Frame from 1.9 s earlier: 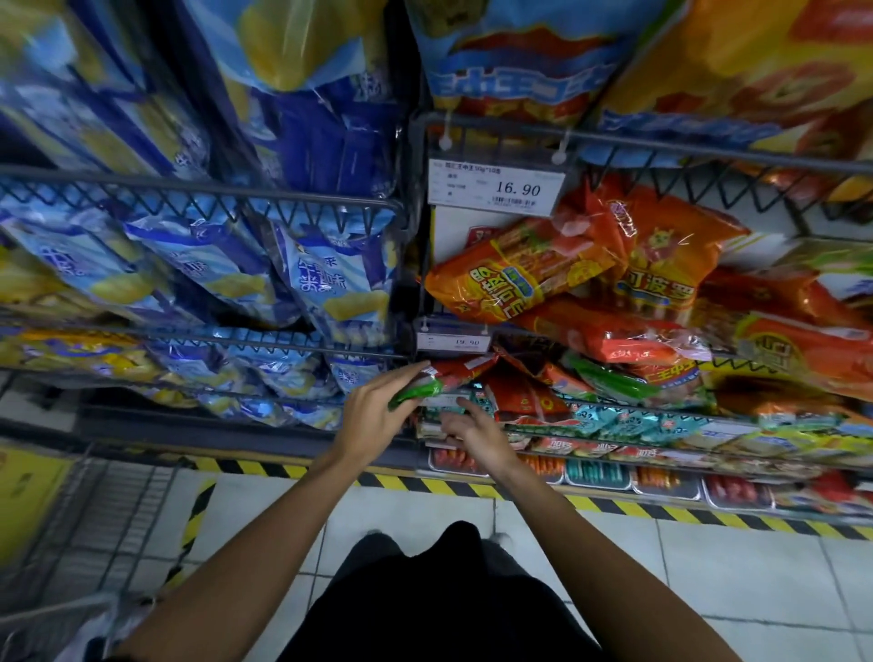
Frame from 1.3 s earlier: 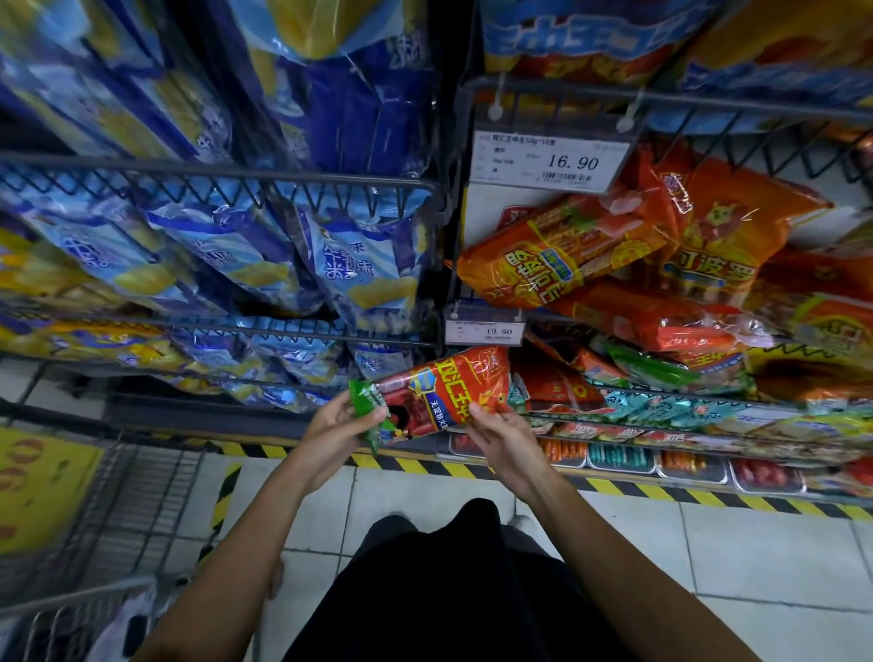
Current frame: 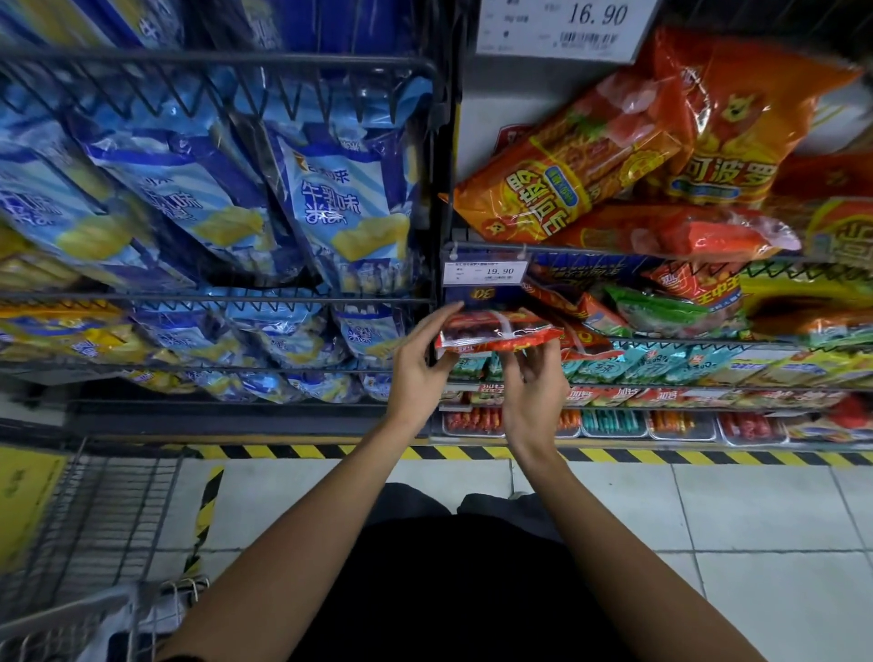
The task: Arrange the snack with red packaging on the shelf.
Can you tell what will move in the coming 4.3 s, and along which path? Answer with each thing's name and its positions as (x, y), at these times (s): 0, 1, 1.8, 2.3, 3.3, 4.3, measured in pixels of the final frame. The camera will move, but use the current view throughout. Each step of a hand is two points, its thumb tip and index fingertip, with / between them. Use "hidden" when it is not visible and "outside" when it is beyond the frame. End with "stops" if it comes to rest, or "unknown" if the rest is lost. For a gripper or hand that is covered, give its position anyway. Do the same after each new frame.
red sausage snack pack: (496, 332) (489, 322) (486, 293) (476, 306) (482, 302) (485, 297)
left hand: (461, 353)/(457, 306) (459, 344)/(449, 318) (451, 339)/(452, 319) (467, 356)/(473, 311) (506, 362)/(508, 315) (516, 335)/(511, 311)
right hand: (503, 350)/(511, 338) (492, 332)/(522, 308) (509, 299)/(514, 303) (501, 283)/(498, 283) (562, 368)/(566, 368) (554, 352)/(567, 311)

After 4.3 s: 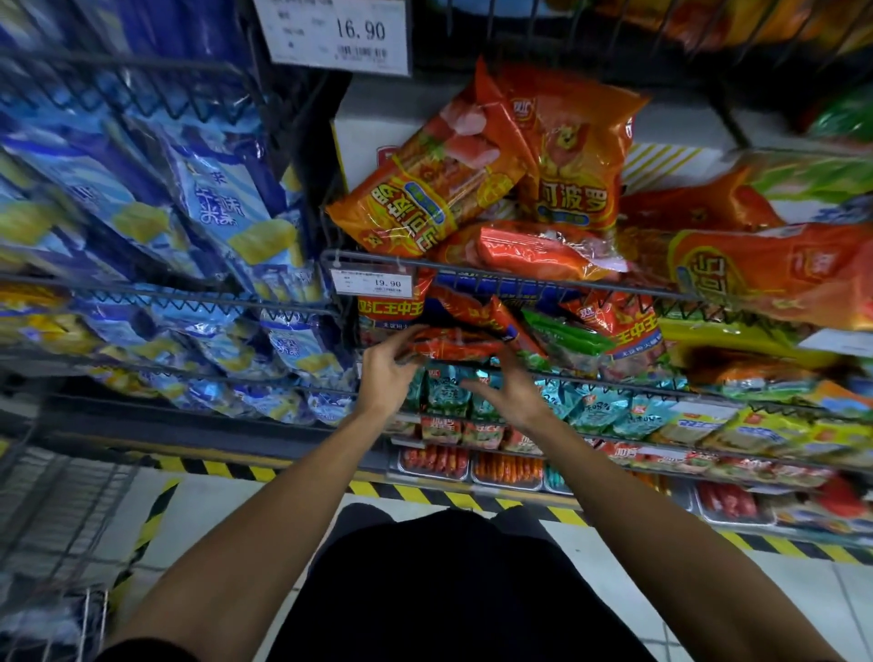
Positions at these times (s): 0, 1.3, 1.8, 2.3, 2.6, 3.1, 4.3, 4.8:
red sausage snack pack: (457, 344) (468, 314) (464, 309) (452, 314) (446, 313) (457, 312) (449, 314) (443, 308)
red sausage snack pack: (496, 321) (496, 321) (496, 321) (518, 320) (514, 320) (517, 317) (532, 321) (522, 322)
left hand: (423, 356)/(421, 332) (446, 313)/(432, 330) (439, 323)/(417, 353) (412, 360)/(404, 312) (409, 355)/(397, 308) (436, 368)/(455, 320) (497, 356)/(494, 326) (488, 331)/(481, 322)
right hand: (462, 378)/(488, 341) (522, 323)/(520, 325) (482, 327)/(495, 360) (466, 330)/(478, 361) (466, 327)/(478, 355) (518, 342)/(515, 344) (542, 332)/(545, 321) (531, 331)/(529, 321)

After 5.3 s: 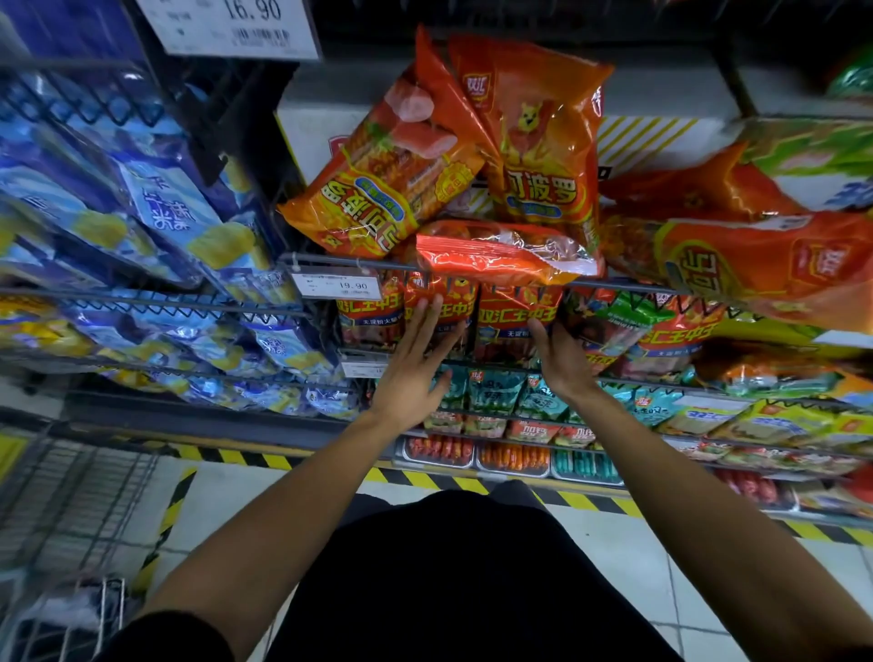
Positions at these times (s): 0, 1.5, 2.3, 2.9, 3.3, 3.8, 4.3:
left hand: (448, 366)/(461, 319) (410, 316)/(403, 305) (393, 362)/(406, 318) (398, 373)/(415, 318) (467, 382)/(476, 331) (496, 360)/(483, 319) (492, 366)/(484, 316)
right hand: (529, 320)/(546, 310) (459, 314)/(475, 336) (457, 353)/(475, 313) (459, 375)/(466, 325) (532, 376)/(563, 345) (534, 352)/(545, 342) (535, 335)/(543, 331)

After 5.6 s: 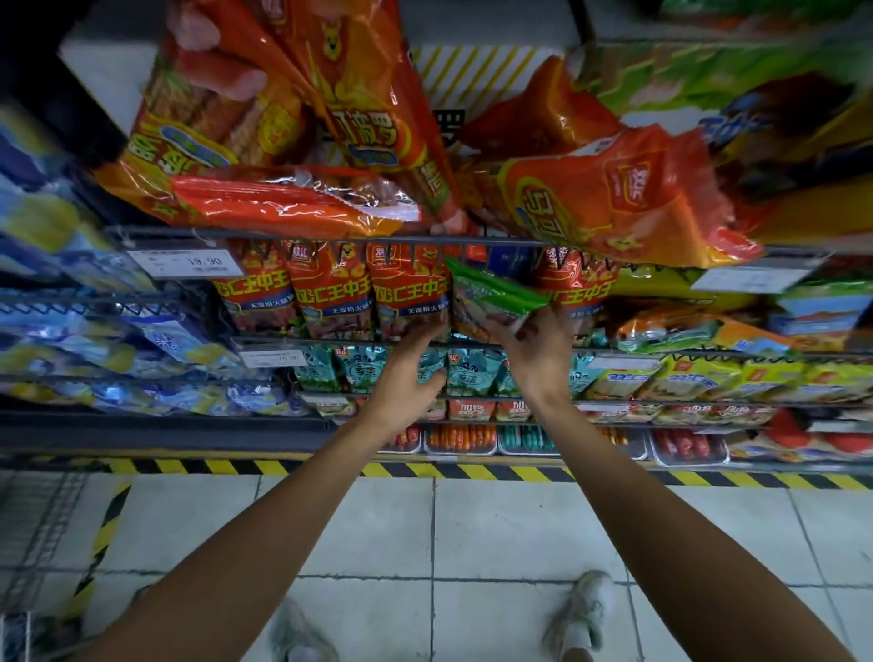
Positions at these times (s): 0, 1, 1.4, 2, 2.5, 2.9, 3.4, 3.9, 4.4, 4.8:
red sausage snack pack: (491, 303) (467, 372) (456, 350) (513, 358) (507, 299) (510, 300) (491, 296) (490, 282) stops
left hand: (443, 370)/(446, 326) (450, 408)/(439, 385) (459, 378)/(443, 350) (480, 369)/(470, 330) (468, 322)/(457, 291) (474, 320)/(471, 283) (449, 329)/(443, 289) (456, 351)/(460, 299) (468, 332)/(489, 287) (470, 325)/(493, 276)
right hand: (487, 319)/(510, 315) (529, 476)/(508, 456) (530, 401)/(546, 335) (522, 377)/(533, 347) (516, 310)/(536, 315) (512, 317)/(521, 298) (516, 329)/(554, 287) (484, 356)/(497, 299) (483, 356)/(505, 295) (528, 352)/(538, 300)

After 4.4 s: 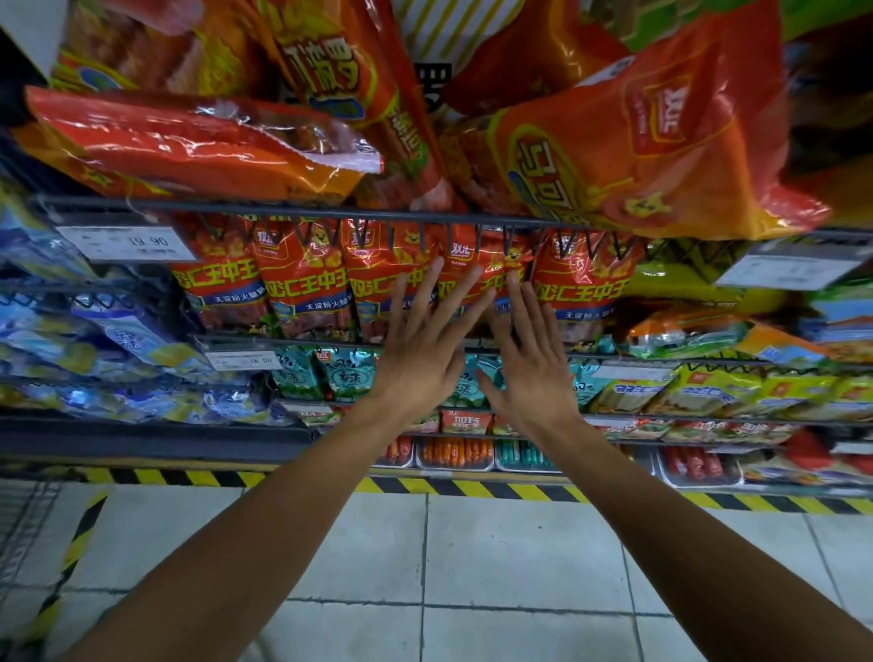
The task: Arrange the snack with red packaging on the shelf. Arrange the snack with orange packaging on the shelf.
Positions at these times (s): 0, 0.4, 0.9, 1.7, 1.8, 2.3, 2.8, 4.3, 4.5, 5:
red sausage snack pack: (581, 284) (581, 284) (600, 286) (589, 288) (588, 288) (588, 286) (588, 287) (678, 282) stops
orange and blue snack pack: (686, 334) (686, 334) (686, 334) (686, 334) (686, 334) (686, 334) (686, 334) (684, 317) (672, 319) (661, 322)
left hand: (456, 333)/(479, 281) (458, 325)/(484, 268) (489, 356)/(510, 296) (484, 361)/(508, 298) (478, 366)/(497, 300) (465, 355)/(491, 293) (457, 365)/(472, 306) (676, 326)/(654, 303) (669, 328)/(641, 319) (663, 344)/(630, 299)
right hand: (473, 361)/(498, 291) (523, 357)/(535, 297) (571, 330)/(629, 289) (588, 296)/(631, 288) (590, 300)/(631, 282) (582, 299)/(603, 284) (580, 327)/(598, 306) (703, 360)/(699, 325) (707, 341)/(693, 325) (728, 326)/(701, 331)

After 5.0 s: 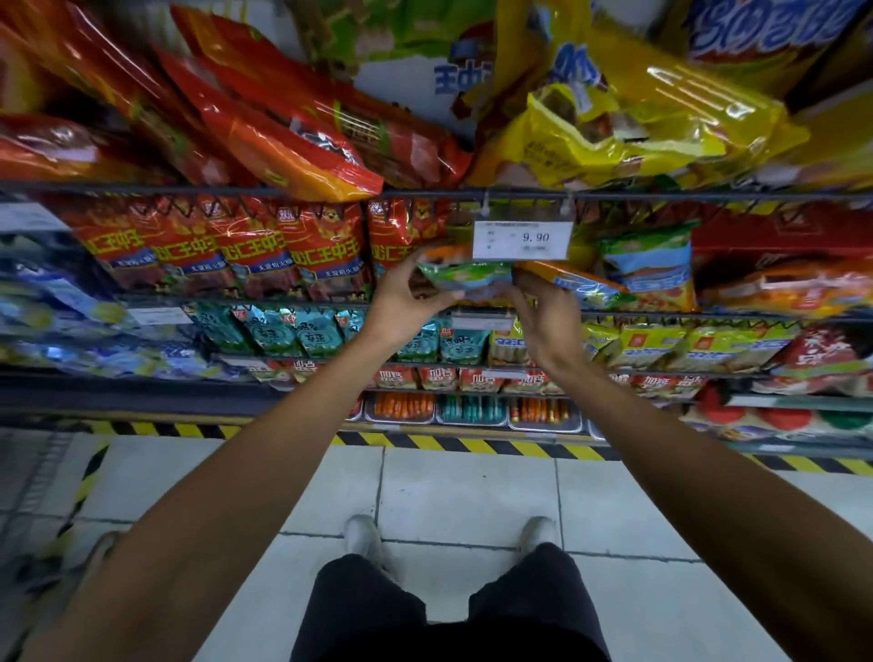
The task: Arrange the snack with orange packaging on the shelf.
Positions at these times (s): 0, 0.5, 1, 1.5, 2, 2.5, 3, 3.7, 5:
orange and blue snack pack: (465, 276) (428, 298) (453, 314) (478, 329) (443, 331) (439, 285) (466, 266) (486, 272) (476, 263)
orange and blue snack pack: (573, 284) (573, 284) (573, 284) (573, 284) (573, 284) (543, 275) (552, 267) (580, 280) (580, 280)
left hand: (460, 294)/(443, 257) (402, 315)/(394, 298) (387, 345)/(397, 323) (455, 365)/(450, 315) (431, 358)/(426, 331) (437, 312)/(424, 290) (457, 296)/(447, 287) (457, 293)/(457, 276) (427, 304)/(446, 251)
right hand: (504, 277)/(501, 283) (505, 343)/(537, 301) (474, 339)/(481, 326) (479, 341)/(498, 314) (495, 353)/(504, 295) (549, 286)/(548, 265) (564, 277)/(569, 245) (498, 293)/(508, 288) (500, 262)/(509, 295)

